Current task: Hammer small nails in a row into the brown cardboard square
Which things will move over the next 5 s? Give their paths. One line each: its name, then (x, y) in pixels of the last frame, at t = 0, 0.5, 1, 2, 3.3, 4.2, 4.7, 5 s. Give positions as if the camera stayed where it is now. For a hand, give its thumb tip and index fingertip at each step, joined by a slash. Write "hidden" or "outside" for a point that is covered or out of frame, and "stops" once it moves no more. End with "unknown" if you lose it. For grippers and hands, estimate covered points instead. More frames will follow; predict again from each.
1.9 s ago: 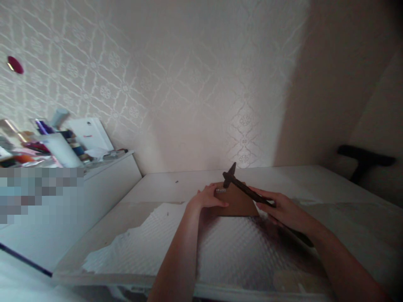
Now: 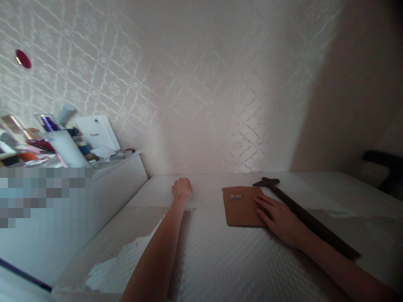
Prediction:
dark cross-peen hammer: (298, 211) (298, 211) (298, 211) (298, 211) (298, 211) (295, 207) (286, 202) (287, 207)
small metal nail: (184, 179) (183, 175) (233, 176) (239, 182) (242, 192) hidden hidden (242, 194)
left hand: (187, 184)/(189, 185) (188, 182)/(192, 180) (235, 178)/(230, 176) (241, 185)/(238, 183) (240, 193)/(244, 192) (238, 197)/(242, 190) (238, 197)/(237, 184) (239, 197)/(237, 183)
right hand: (259, 210)/(254, 199) (257, 209)/(253, 199) (257, 208)/(252, 198) (256, 207)/(252, 199) (257, 208)/(251, 199) (291, 206)/(289, 192) (287, 200)/(275, 185) (285, 204)/(267, 195)

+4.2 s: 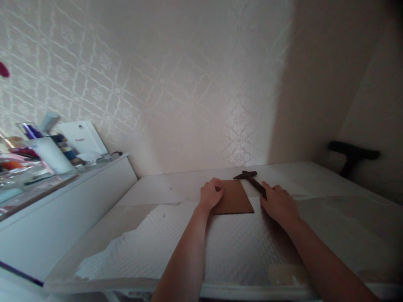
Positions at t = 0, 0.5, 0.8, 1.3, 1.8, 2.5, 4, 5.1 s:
dark cross-peen hammer: (267, 195) (256, 191) (254, 194) stops
left hand: (221, 190)/(223, 184) (220, 191)/(219, 179) (221, 190)/(219, 178) (221, 191)/(220, 179) (221, 191)/(220, 179) (221, 191)/(220, 179) (221, 191)/(220, 178) (229, 210)/(210, 187)
right hand: (264, 195)/(264, 182) (258, 189)/(250, 177) (253, 192)/(242, 187) stops

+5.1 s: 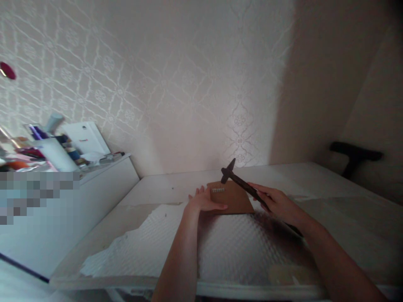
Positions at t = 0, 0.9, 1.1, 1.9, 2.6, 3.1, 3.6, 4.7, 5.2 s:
dark cross-peen hammer: (256, 195) (257, 193) (256, 194) (256, 195) (256, 195) (257, 195) (255, 195) (261, 188) (257, 191)
brown cardboard square: (229, 198) (229, 197) (229, 198) (230, 198) (230, 198) (229, 198) (229, 198) (226, 194) (223, 190)
left hand: (230, 210)/(211, 187) (229, 210)/(210, 186) (229, 209)/(210, 186) (230, 209)/(211, 186) (229, 209)/(210, 186) (230, 209)/(210, 186) (229, 209)/(209, 187) (252, 207)/(246, 197) (239, 207)/(242, 195)
right hand: (254, 192)/(244, 186) (254, 194)/(244, 184) (253, 195)/(244, 185) (253, 196)/(243, 187) (252, 195)/(244, 186) (252, 195)/(245, 185) (253, 196)/(243, 186) (258, 188)/(248, 178) (253, 189)/(242, 180)

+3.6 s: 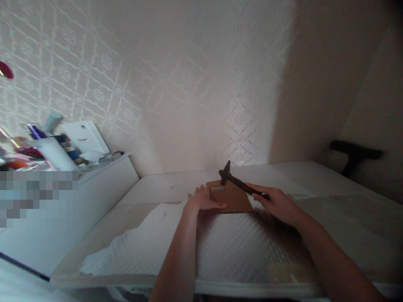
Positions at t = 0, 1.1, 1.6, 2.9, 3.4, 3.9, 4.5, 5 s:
dark cross-peen hammer: (254, 194) (261, 187) (256, 190) (255, 189) (253, 191) stops
brown cardboard square: (229, 197) (225, 193) (222, 189) stops
left hand: (229, 208)/(209, 185) (252, 206)/(246, 196) (239, 206)/(241, 194) stops
right hand: (252, 195)/(242, 185) (257, 187)/(247, 177) (253, 188)/(242, 179) (250, 186)/(241, 178) (249, 188)/(240, 180) stops

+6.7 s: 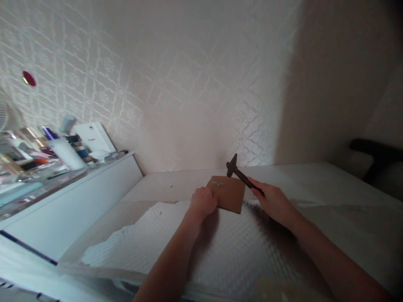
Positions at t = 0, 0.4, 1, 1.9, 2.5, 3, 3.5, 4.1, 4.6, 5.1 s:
dark cross-peen hammer: (256, 190) (261, 190) (265, 183) (272, 182) (267, 184) stops
brown cardboard square: (225, 194) (237, 197) stops
left hand: (216, 194)/(212, 197) (221, 191)/(219, 187) (224, 191)/(226, 181) (223, 191)/(225, 180) stops
right hand: (253, 189)/(246, 179) (256, 190)/(248, 179) (262, 184)/(261, 171) (271, 184)/(266, 177) (268, 186)/(258, 182) stops

